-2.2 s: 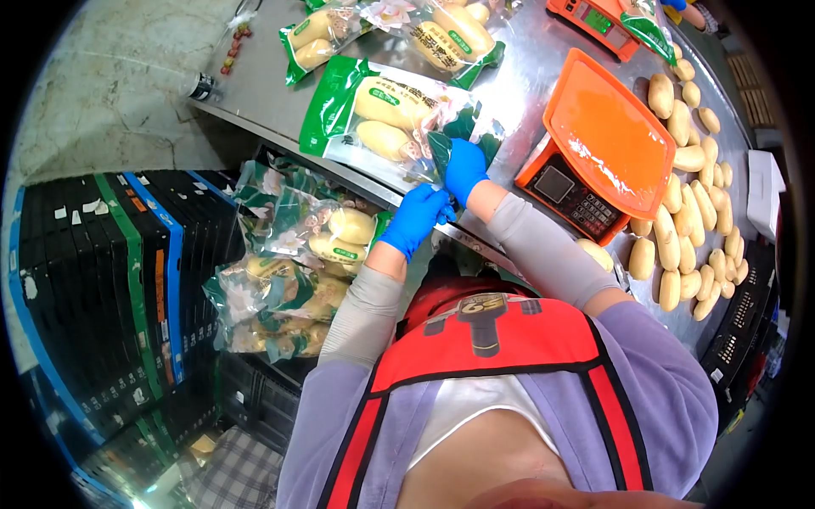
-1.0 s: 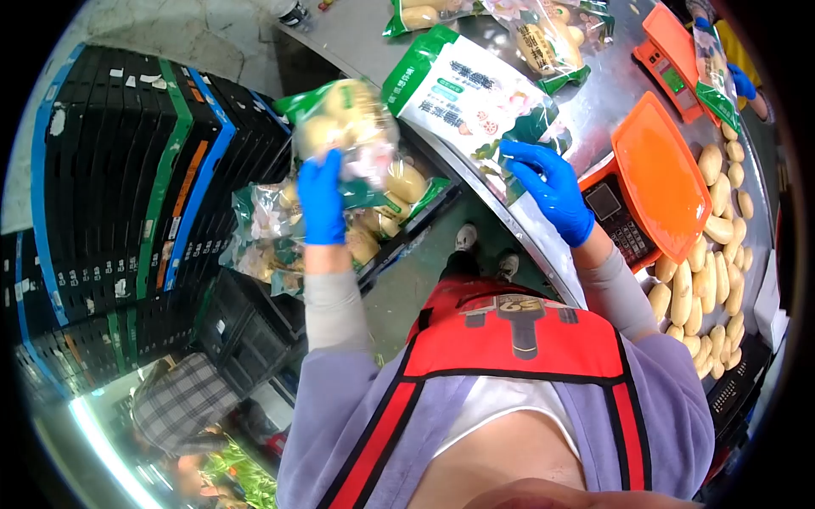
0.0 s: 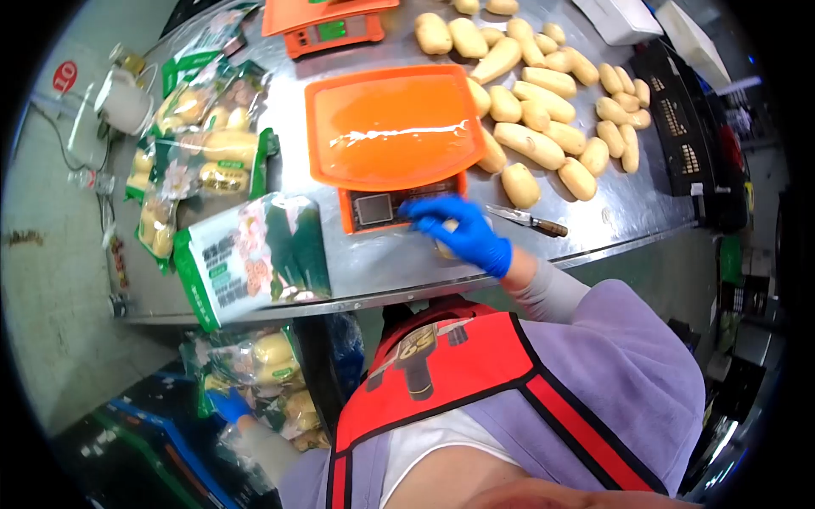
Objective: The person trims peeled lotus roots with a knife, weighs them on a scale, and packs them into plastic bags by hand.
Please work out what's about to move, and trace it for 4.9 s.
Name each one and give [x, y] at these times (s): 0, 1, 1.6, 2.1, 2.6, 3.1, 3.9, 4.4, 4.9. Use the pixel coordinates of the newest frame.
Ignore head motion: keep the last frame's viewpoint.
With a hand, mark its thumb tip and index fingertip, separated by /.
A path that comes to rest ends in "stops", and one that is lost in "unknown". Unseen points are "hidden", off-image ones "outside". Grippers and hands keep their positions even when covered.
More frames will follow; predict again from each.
plump peeled lotus root: [467, 37] [501, 70] [463, 139] [445, 159] [485, 173] [491, 181] [483, 177] [484, 112] [485, 114]
left hand: [228, 388]/[207, 390] [238, 330]/[208, 330] [389, 169]/[347, 121] [448, 164]/[434, 135] [490, 176]/[475, 141] [504, 187]/[485, 132] [495, 169]/[473, 127] [449, 138]/[456, 139] [440, 166]/[443, 163]
right hand: [424, 223]/[413, 209] [533, 72]/[511, 58] [500, 160]/[471, 93] [489, 161]/[484, 100] [524, 166]/[514, 113] [538, 167]/[502, 115] [527, 149]/[488, 112] [520, 102]/[508, 94] [524, 102]/[510, 94]

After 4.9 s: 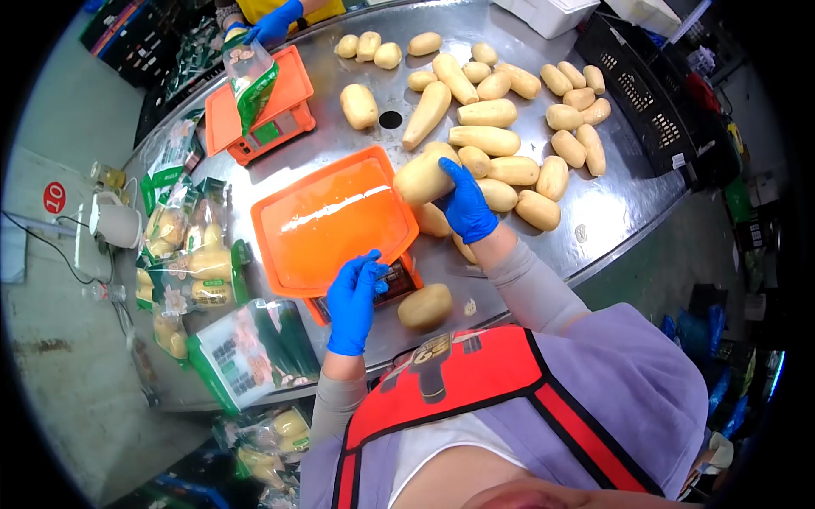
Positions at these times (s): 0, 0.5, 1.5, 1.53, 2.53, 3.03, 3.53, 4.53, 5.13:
plump peeled lotus root: [424, 177] [434, 184] [694, 80] [694, 80] hidden hidden hidden hidden hidden
large peeled lotus root: [564, 117] [564, 117] [564, 117] [564, 117] [559, 115] [551, 96] [535, 122] [342, 246] [348, 239]
left hand: [368, 265]/[375, 257] [373, 272]/[379, 264] [381, 295]/[382, 284] [381, 296]/[381, 284] [346, 286]/[348, 279] [342, 273]/[346, 266] [337, 291]/[342, 283] [297, 248]/[345, 210] [302, 237]/[356, 203]
right hand: [446, 162]/[435, 155] [466, 159]/[446, 152] [704, 78]/[691, 62] [702, 72]/[687, 57] [573, 122]/[556, 97] [547, 116]/[553, 82] [559, 126]/[534, 101] [412, 221]/[391, 203] [438, 220]/[423, 207]

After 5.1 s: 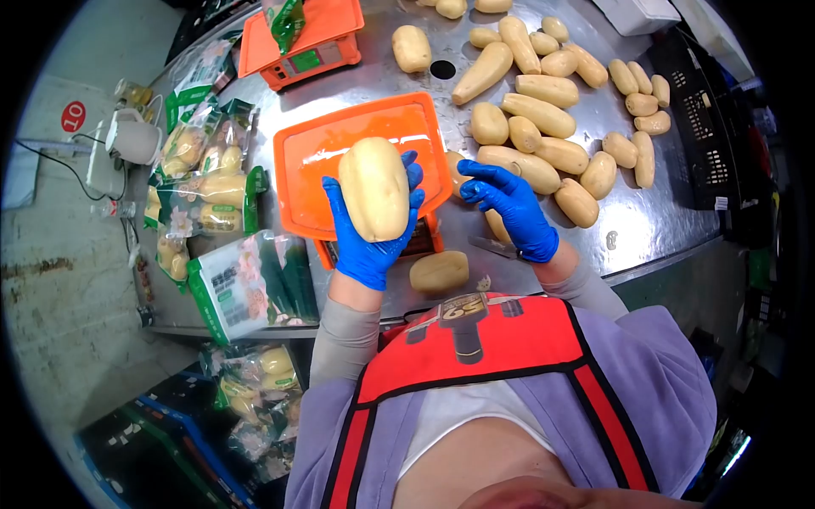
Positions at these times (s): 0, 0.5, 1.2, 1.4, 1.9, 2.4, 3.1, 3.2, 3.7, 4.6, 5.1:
large peeled lotus root: [374, 188] [355, 164] [336, 169] [336, 169] [336, 169] [336, 169] [336, 169] [336, 169] [301, 198] [298, 272] [261, 295]
short peeled lotus root: [489, 123] [489, 123] [483, 116] [478, 117] [473, 115] [408, 125] [382, 146] stops
green printed plastic bag: [253, 285] [253, 285] [253, 285] [253, 285] [250, 287] [249, 282] [247, 282] [249, 280] [250, 277] [238, 293] [245, 286]
left hand: [323, 177]/[391, 151] [365, 160]/[335, 143] [282, 200]/[268, 184] [276, 245]/[267, 233] [274, 297]/[261, 290] [294, 296]/[274, 284] [276, 295]/[276, 292] [278, 293]/[277, 292] [283, 296]/[281, 295] [277, 302]/[272, 299] [298, 306]/[295, 304]
right hand: [476, 189]/[464, 170] [500, 150]/[504, 124] [486, 131]/[486, 96] [480, 137]/[470, 104] [475, 130]/[466, 96] [413, 156]/[405, 107] [406, 161]/[409, 120] [363, 185]/[368, 137] [306, 227]/[307, 173] [291, 297]/[283, 260] [281, 293]/[269, 285]

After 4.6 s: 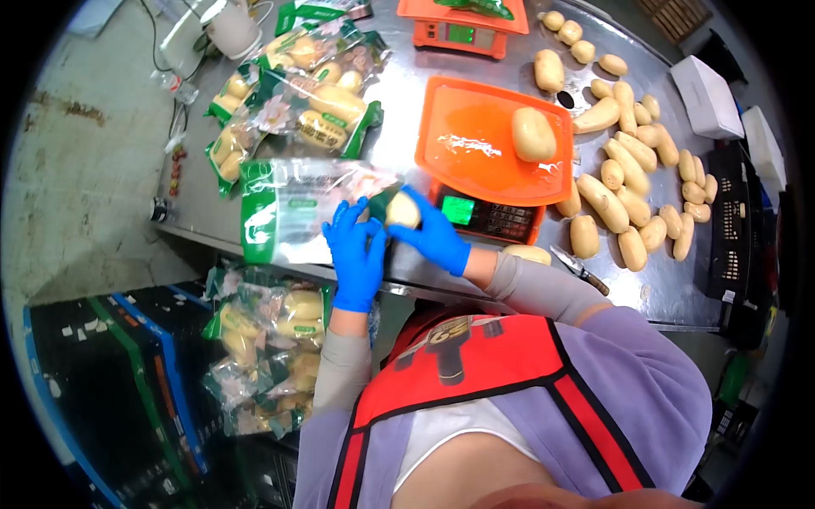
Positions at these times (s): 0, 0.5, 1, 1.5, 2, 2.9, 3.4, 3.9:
large peeled lotus root: [402, 211] [344, 222] [351, 206] [340, 200] [321, 197] [303, 204] stops
short peeled lotus root: [534, 134] [534, 134] [534, 134] [534, 134] [534, 134] [534, 134] [532, 134] [417, 233]
green printed plastic bag: [320, 210] [328, 205] [340, 207] [343, 201] [334, 203] [338, 208] [343, 212] [337, 211]
left hand: [379, 231]/[375, 225] [407, 241]/[407, 238] [332, 245]/[325, 245] [340, 237]/[351, 240] [353, 237]/[359, 243] [351, 243]/[358, 247] [342, 244]/[351, 246] [341, 244]/[352, 247]
right hand: [393, 233]/[396, 193] [376, 226]/[362, 214] [358, 218]/[344, 212] [355, 202]/[343, 204] [340, 213]/[335, 215] [387, 241]/[383, 234] [527, 159]/[544, 129] [424, 235]/[413, 228]

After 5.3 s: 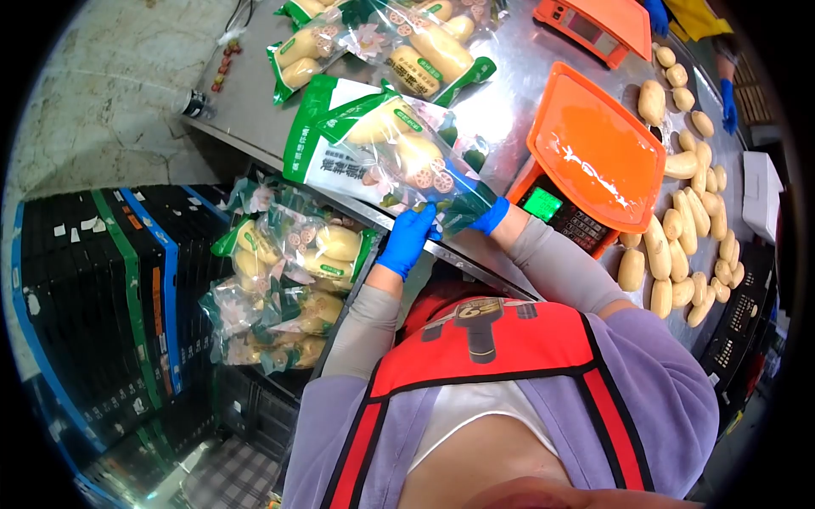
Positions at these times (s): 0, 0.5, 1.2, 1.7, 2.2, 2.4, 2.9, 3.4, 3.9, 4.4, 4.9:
large peeled lotus root: [378, 122] [354, 145] hidden hidden hidden hidden hidden hidden hidden hidden hidden
short peeled lotus root: [419, 158] [389, 164] hidden hidden hidden hidden hidden hidden hidden hidden hidden
green printed plastic bag: [405, 150] [395, 162] [319, 145] [264, 218] [270, 220] [273, 229] [271, 217] [282, 229] stops
long peeled lotus root: [700, 305] [700, 305] [700, 305] [700, 305] [700, 305] [700, 305] [700, 305] [700, 305] [701, 302] [728, 306] [730, 281]
left hand: [431, 206]/[440, 210] [438, 211]/[446, 215] [270, 189]/[284, 174] [250, 246]/[250, 233] [286, 216]/[256, 203] [303, 213]/[270, 203] [286, 198]/[264, 186] [462, 182]/[452, 156] [464, 184]/[453, 159] [458, 183]/[450, 156] [470, 185]/[460, 159]
right hand: [439, 173]/[423, 160] [412, 188]/[402, 186] [453, 201]/[434, 168] [484, 235]/[471, 218] [483, 254]/[472, 238] [507, 255]/[497, 242] [612, 282]/[612, 266] [685, 317]/[690, 323] [689, 305]/[699, 316] [717, 318]/[718, 300] [718, 295]/[719, 265]

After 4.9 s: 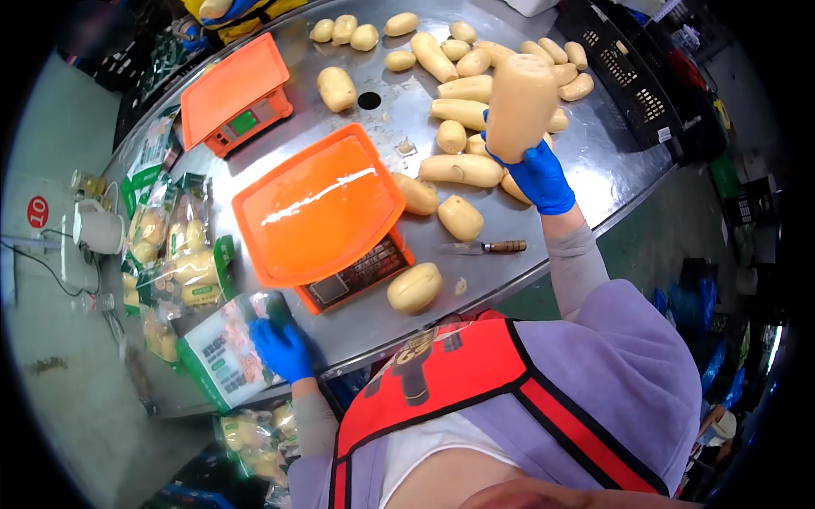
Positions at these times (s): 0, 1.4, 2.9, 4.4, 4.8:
long peeled lotus root: [522, 107] [323, 195] [323, 195] [309, 193] [260, 316]
tan peeled lotus root: [415, 195] [415, 195] [428, 177] [342, 170] [342, 170]
right hand: [519, 142]/[498, 112] [507, 225]/[522, 209] [460, 174]/[411, 166] [325, 226]/[314, 181] [289, 345]/[256, 302]

